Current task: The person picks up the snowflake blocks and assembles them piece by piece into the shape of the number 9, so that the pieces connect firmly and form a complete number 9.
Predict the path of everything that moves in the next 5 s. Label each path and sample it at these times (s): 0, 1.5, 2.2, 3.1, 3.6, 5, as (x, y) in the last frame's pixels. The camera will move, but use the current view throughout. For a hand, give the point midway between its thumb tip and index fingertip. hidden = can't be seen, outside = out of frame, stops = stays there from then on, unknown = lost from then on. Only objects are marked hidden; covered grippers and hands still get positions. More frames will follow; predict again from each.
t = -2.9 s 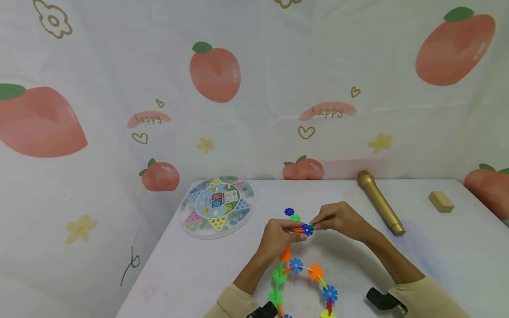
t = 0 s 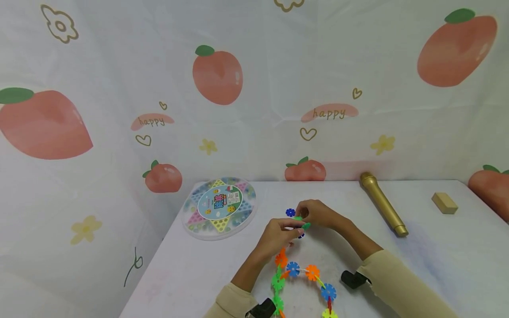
light green snowflake block: (298, 218) (315, 223) (314, 224) stops
right hand: (296, 222) (314, 223) (313, 223) stops

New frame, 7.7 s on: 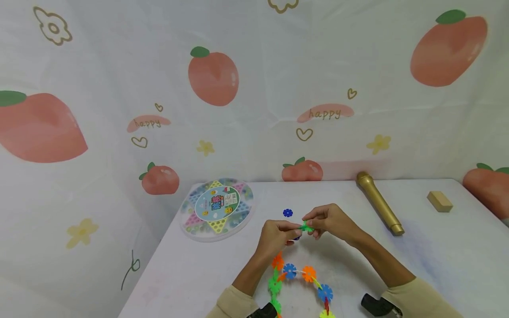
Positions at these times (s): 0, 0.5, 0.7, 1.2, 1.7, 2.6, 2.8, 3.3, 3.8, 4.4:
dark blue snowflake block: (287, 213) (287, 213) (287, 213) (287, 213) (287, 213) (285, 212) (286, 211) (290, 210) (298, 216) (309, 217)
right hand: (305, 224) (302, 220) (303, 215) (294, 211) (285, 208) (281, 215) (282, 214) (286, 215) (295, 220) (307, 220)

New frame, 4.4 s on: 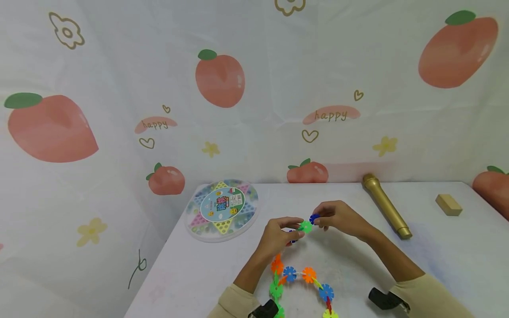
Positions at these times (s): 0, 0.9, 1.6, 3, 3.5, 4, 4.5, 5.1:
multicolored snowflake block chain: (295, 279) (295, 280) (293, 279) (295, 278) (296, 279) (297, 279) (297, 279) (301, 271)
light green snowflake block: (306, 227) (307, 228) (307, 228) (308, 229) (309, 229) (312, 231) (313, 234) (317, 228)
dark blue snowflake block: (314, 218) (315, 221) (313, 223) (317, 224) (318, 223) (321, 227) (322, 229) (325, 225)
right hand: (312, 222) (314, 225) (312, 226) (317, 250) (311, 279) (311, 285) (316, 291) (321, 277)

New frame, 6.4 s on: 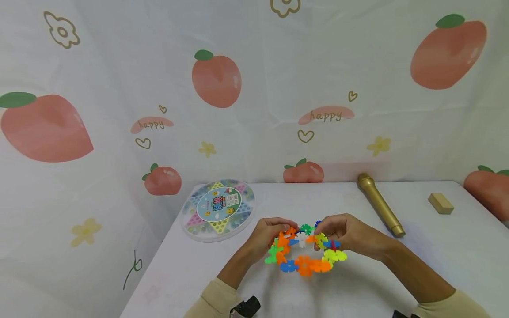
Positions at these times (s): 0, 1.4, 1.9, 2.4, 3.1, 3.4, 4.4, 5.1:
multicolored snowflake block chain: (304, 249) (304, 209) (306, 209) (305, 212) (302, 217) (302, 220) (305, 223) (315, 222)
dark green snowflake block: (306, 230) (315, 253) hidden hidden hidden hidden hidden (300, 256)
light green snowflake block: hidden (322, 256) (312, 258) (308, 260) (303, 264) (295, 260) (281, 266) (292, 259)
dark blue snowflake block: (318, 223) (331, 261) (319, 264) (315, 267) (307, 269) (294, 267) (274, 269) (284, 261)
left hand: (291, 227) (299, 237) (299, 231) (295, 223) (295, 226) (297, 226) (307, 231) (289, 265)
right hand: (320, 244) (322, 205) (321, 204) (316, 209) (314, 213) (320, 200) (319, 203) (336, 202)

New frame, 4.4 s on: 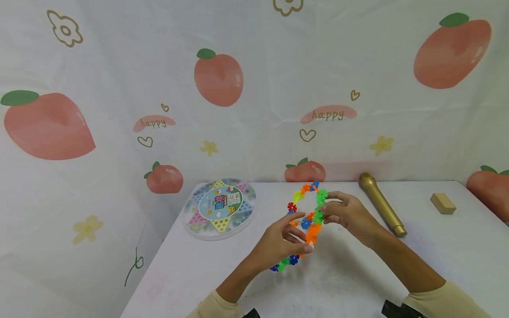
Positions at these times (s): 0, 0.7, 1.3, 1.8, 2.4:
multicolored snowflake block chain: (307, 222) (317, 221) (319, 229) (321, 234) (321, 235)
dark green snowflake block: hidden (301, 255) (307, 260) (313, 264) (316, 267)
light green snowflake block: (282, 265) (293, 258) (298, 263) (305, 267) (308, 271)
dark blue snowflake block: (275, 268) (285, 260) (290, 264) (297, 269) (300, 273)
left hand: (309, 231) (291, 264) (294, 266) (300, 270) (301, 274)
right hand: (321, 202) (338, 202) (335, 213) (337, 218) (338, 217)

